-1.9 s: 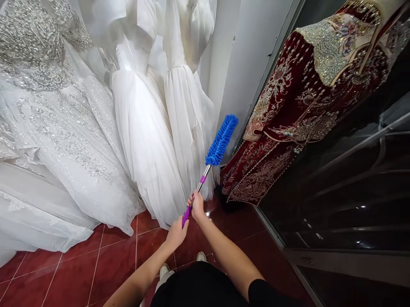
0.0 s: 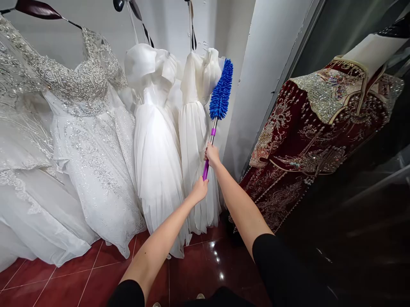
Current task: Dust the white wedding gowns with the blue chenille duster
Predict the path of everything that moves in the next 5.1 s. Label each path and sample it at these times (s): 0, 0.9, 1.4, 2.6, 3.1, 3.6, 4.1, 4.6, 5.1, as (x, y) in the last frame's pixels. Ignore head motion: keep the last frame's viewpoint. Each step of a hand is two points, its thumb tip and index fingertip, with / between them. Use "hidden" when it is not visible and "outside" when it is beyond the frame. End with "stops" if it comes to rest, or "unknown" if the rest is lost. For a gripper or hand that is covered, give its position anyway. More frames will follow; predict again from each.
blue chenille duster with purple handle: (217, 117) (195, 130) (186, 152) (182, 203) (179, 238) (181, 210) (179, 251) (194, 254) (215, 237)
left hand: (208, 180)/(206, 183) (205, 199)/(204, 201) (207, 219)/(207, 219) (189, 278)/(189, 279) outside outside outside outside outside
right hand: (209, 143)/(209, 149) (194, 164)/(195, 172) (190, 181)/(191, 188) (182, 225)/(183, 232) (181, 259)/(181, 265) (183, 239)/(183, 246) (184, 282)/(184, 292) (195, 288)/(198, 302) (189, 256)/(184, 266)

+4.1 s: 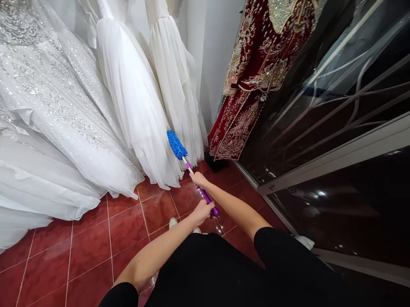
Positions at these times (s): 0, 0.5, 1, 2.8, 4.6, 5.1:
blue chenille duster with purple handle: (183, 156) (193, 156) (205, 140) (158, 107) (172, 138) (157, 100)
left hand: (217, 201)/(216, 203) (221, 205)/(218, 207) (179, 193)/(179, 192) (168, 159)/(168, 166) (173, 171)/(174, 176) (165, 156)/(166, 160)
right hand: (190, 173)/(191, 177) (198, 174)/(201, 178) (190, 159)/(188, 164) (158, 131)/(159, 137) unknown

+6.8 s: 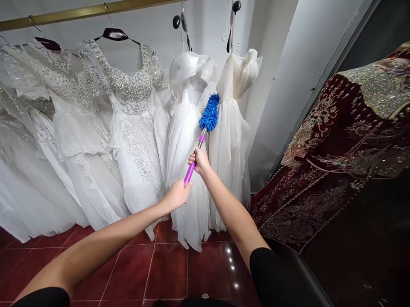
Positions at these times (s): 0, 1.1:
blue chenille duster with purple handle: (205, 129) (152, 113)
right hand: (194, 146)/(194, 151) (150, 155)/(150, 162)

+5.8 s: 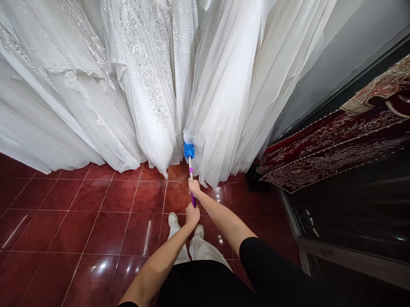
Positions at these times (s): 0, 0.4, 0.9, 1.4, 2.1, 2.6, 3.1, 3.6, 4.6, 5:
blue chenille duster with purple handle: (190, 157) (193, 142) (184, 150) (167, 88) (149, 36) (160, 58) (148, 55) (148, 54) outside outside
left hand: (197, 205)/(198, 206) (197, 206)/(198, 206) (187, 215)/(187, 216) (159, 171)/(158, 174) (140, 119)/(140, 127) (146, 131)/(146, 137) (143, 116)/(142, 123) (135, 108)/(134, 115) (118, 98)/(119, 107) (123, 57)/(124, 69)

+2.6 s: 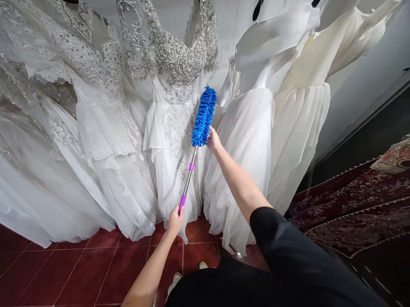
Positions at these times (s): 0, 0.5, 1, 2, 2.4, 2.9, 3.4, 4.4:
blue chenille duster with purple handle: (198, 143) (189, 144) (191, 145) (185, 107) (182, 73) (193, 87) (190, 113) (165, 108)
left hand: (183, 206)/(182, 213) (183, 193)/(181, 201) (175, 187)/(174, 193) (162, 181)/(161, 188) (173, 152)/(173, 159) (178, 164)/(178, 171) (181, 175)/(181, 183) (152, 192)/(152, 198)
right hand: (206, 128)/(205, 133) (193, 127)/(194, 128) (189, 135)/(191, 138) (169, 130)/(171, 136) (178, 122)/(175, 131) (186, 132)/(183, 142) (187, 147)/(184, 155) (156, 166)/(153, 174)

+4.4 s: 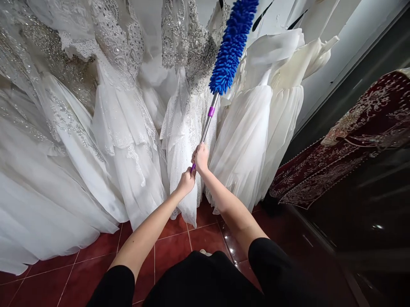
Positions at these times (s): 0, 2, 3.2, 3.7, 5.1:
blue chenille duster with purple handle: (218, 90) (178, 104) (188, 114) (178, 119) (192, 139)
left hand: (194, 169)/(194, 174) (165, 185)/(167, 191) (174, 199)/(175, 203) (133, 178)/(132, 186) (162, 188)/(158, 197)

